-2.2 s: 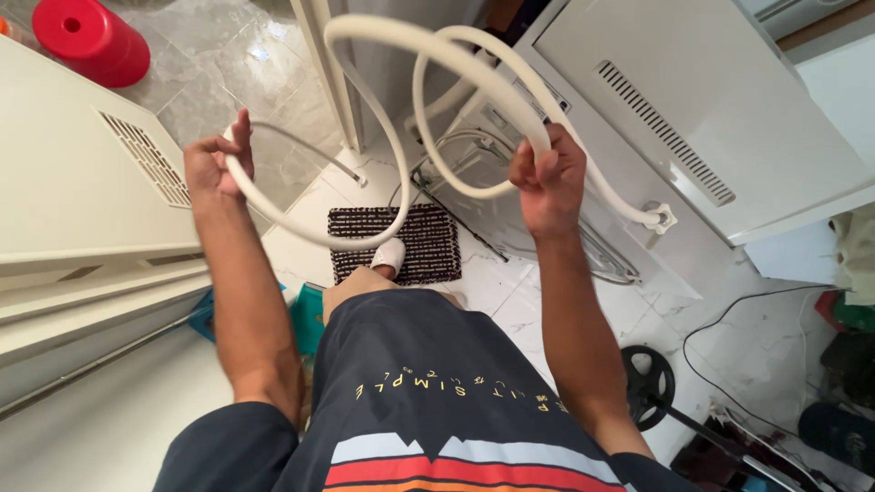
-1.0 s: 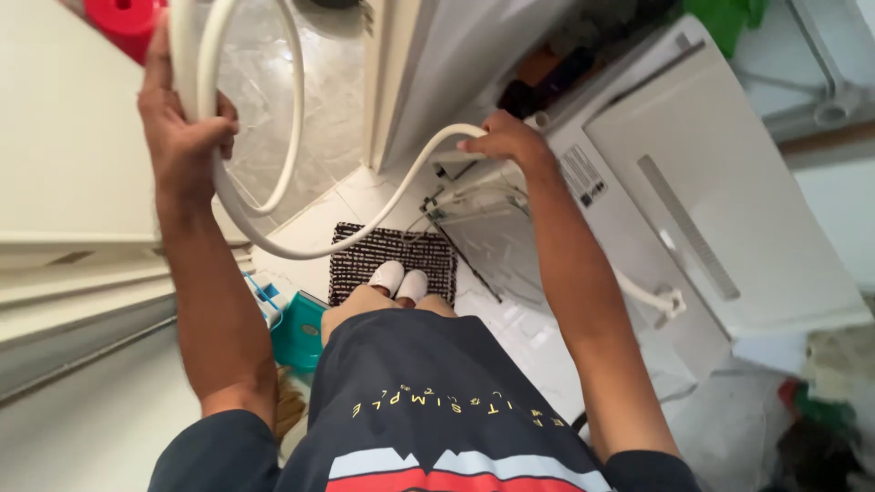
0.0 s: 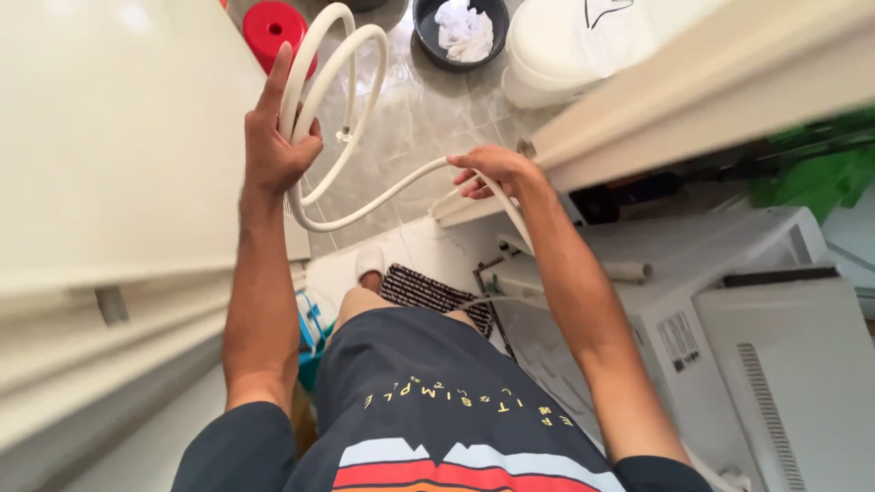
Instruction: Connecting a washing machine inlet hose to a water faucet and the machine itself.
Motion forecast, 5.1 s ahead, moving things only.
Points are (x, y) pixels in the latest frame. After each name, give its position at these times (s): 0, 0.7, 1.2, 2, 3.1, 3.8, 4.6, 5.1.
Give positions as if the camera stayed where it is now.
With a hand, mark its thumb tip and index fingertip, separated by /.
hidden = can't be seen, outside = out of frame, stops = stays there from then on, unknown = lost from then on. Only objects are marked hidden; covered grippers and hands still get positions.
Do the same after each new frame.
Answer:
white washing machine inlet hose: (301, 205) (259, 47) outside outside outside outside outside outside
left hand: (312, 131)/(282, 45) outside outside outside outside outside outside outside
right hand: (454, 156)/(458, 173) (391, 126)/(397, 120) outside outside outside outside outside outside

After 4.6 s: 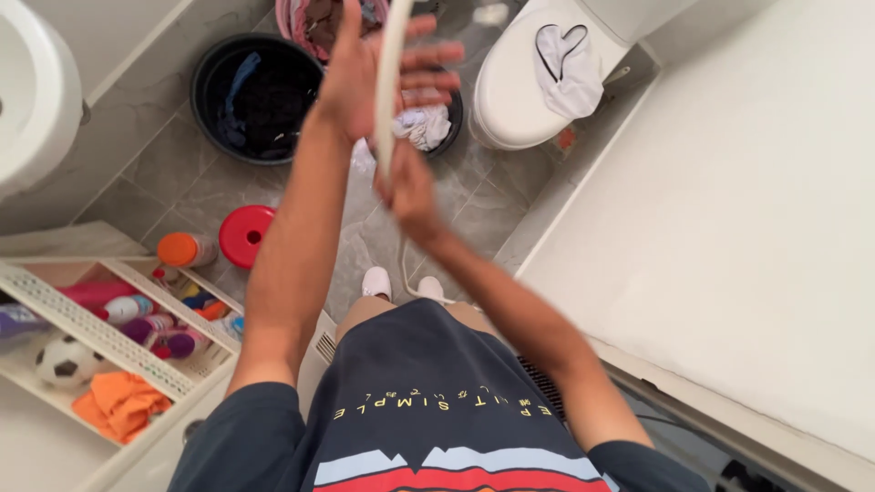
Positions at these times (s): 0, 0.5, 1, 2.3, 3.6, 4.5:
white washing machine inlet hose: (386, 123) (439, 116) (560, 30) outside outside outside
left hand: outside/(429, 32) (441, 126)/(453, 123) (504, 80)/(507, 68) outside outside outside
right hand: (402, 157)/(377, 153) (474, 63)/(430, 54) outside outside outside outside

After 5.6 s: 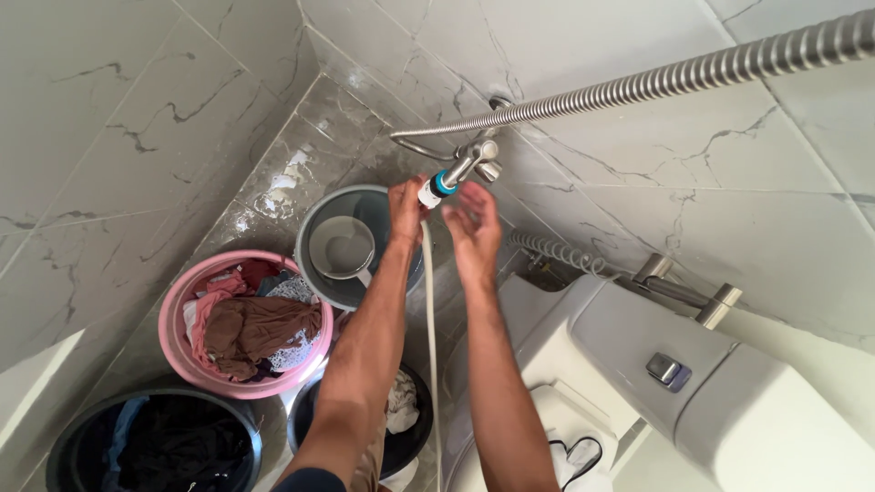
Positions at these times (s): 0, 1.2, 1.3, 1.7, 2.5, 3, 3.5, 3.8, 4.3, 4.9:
white washing machine inlet hose: (432, 335) (418, 339) (411, 341) (406, 343) (406, 377) (396, 278) (396, 447) (431, 201) (414, 331) (408, 354)
left hand: (419, 176)/(426, 194) (423, 178)/(430, 199) (422, 179)/(432, 198) (421, 175)/(440, 182) (438, 192)/(419, 186) (444, 186)/(430, 178) (415, 188)/(420, 187) (422, 186)/(435, 198) (423, 182)/(435, 197) (412, 205)/(424, 222)
right hand: (455, 203)/(469, 185) (434, 178)/(427, 188) (434, 179)/(430, 191) (466, 188)/(432, 196) (463, 181)/(431, 190) (463, 173)/(434, 186) (478, 190)/(469, 187) (461, 185)/(513, 149) (447, 160)/(470, 132) (442, 168)/(465, 135)

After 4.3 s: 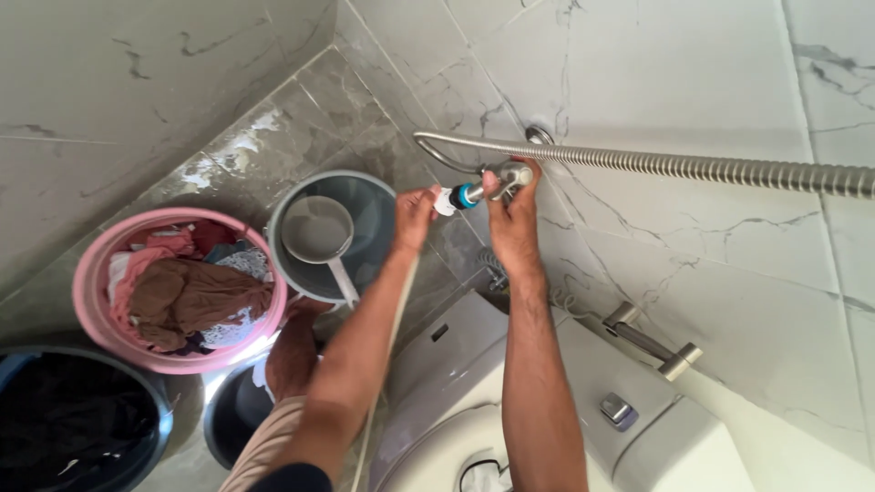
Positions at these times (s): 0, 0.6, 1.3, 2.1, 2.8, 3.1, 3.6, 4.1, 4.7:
white washing machine inlet hose: (394, 335) (381, 357) (403, 344) (416, 344) (424, 343) (419, 342) (440, 238) (421, 342) (429, 337)
left hand: (435, 188)/(442, 206) (416, 208)/(423, 228) (433, 192)/(437, 213) (433, 188)/(443, 198) (430, 189)/(434, 191) (435, 187)/(442, 188) (438, 183)/(444, 190) (442, 178)/(443, 193) (448, 191)/(458, 192)
right hand: (485, 177)/(509, 155) (479, 184)/(505, 158) (496, 186)/(510, 183) (496, 184)/(459, 199) (488, 196)/(448, 203) (457, 218)/(452, 203) (455, 217)/(451, 203) (453, 209)/(451, 198) (470, 216)/(462, 203)

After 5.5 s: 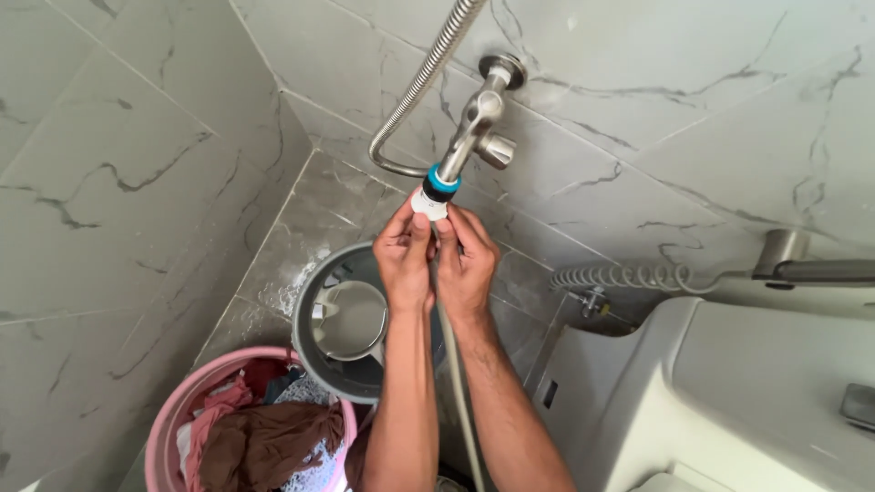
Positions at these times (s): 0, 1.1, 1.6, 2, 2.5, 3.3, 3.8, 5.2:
white washing machine inlet hose: (454, 362) (452, 340) (446, 341) (450, 336) (442, 337) (449, 469) (445, 425) (438, 389)
left hand: (423, 218)/(423, 195) (433, 211)/(423, 193) (431, 215)/(416, 192) (426, 212)/(438, 186) (438, 220)/(430, 195) (406, 202)/(429, 215) (410, 203)/(432, 232) (405, 134)/(422, 176)
right hand: (439, 221)/(443, 203) (448, 216)/(448, 206) (453, 218)/(447, 212) (449, 222)/(437, 235) (453, 221)/(443, 232) (453, 213)/(444, 207) (452, 214)/(425, 206) (457, 194)/(429, 202)

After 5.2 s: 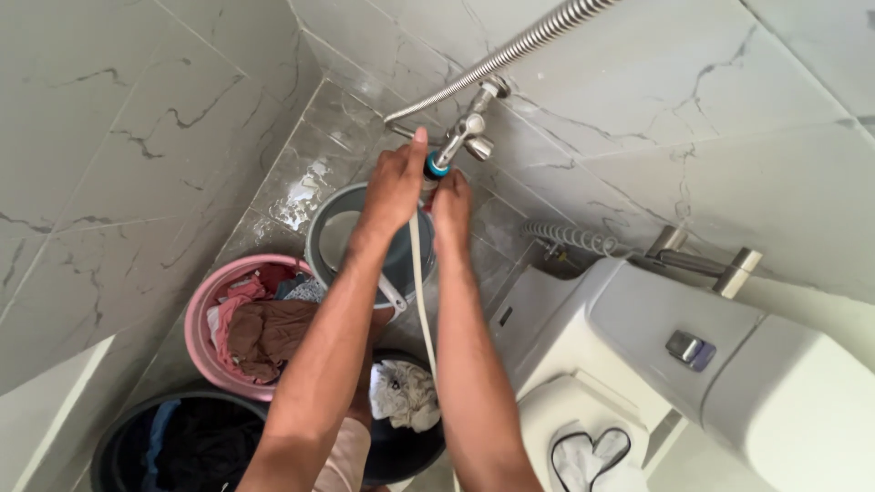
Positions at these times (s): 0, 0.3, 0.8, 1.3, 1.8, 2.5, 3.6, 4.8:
white washing machine inlet hose: (421, 307) (423, 323) (427, 403) (423, 402) (416, 393) (417, 370) (426, 192) (433, 238)
left hand: (418, 132)/(427, 156) (413, 156)/(438, 177) (420, 159)/(435, 183) (416, 161)/(436, 190) (416, 160)/(433, 188) (417, 164)/(436, 176) (411, 168)/(423, 186) (414, 229)/(440, 223)
right hand: (453, 166)/(430, 166) (474, 170)/(462, 176) (447, 139)/(487, 105) (447, 163)/(493, 103) (452, 158)/(485, 112) (454, 177)/(426, 170) (439, 183)/(420, 177) (457, 244)/(435, 223)

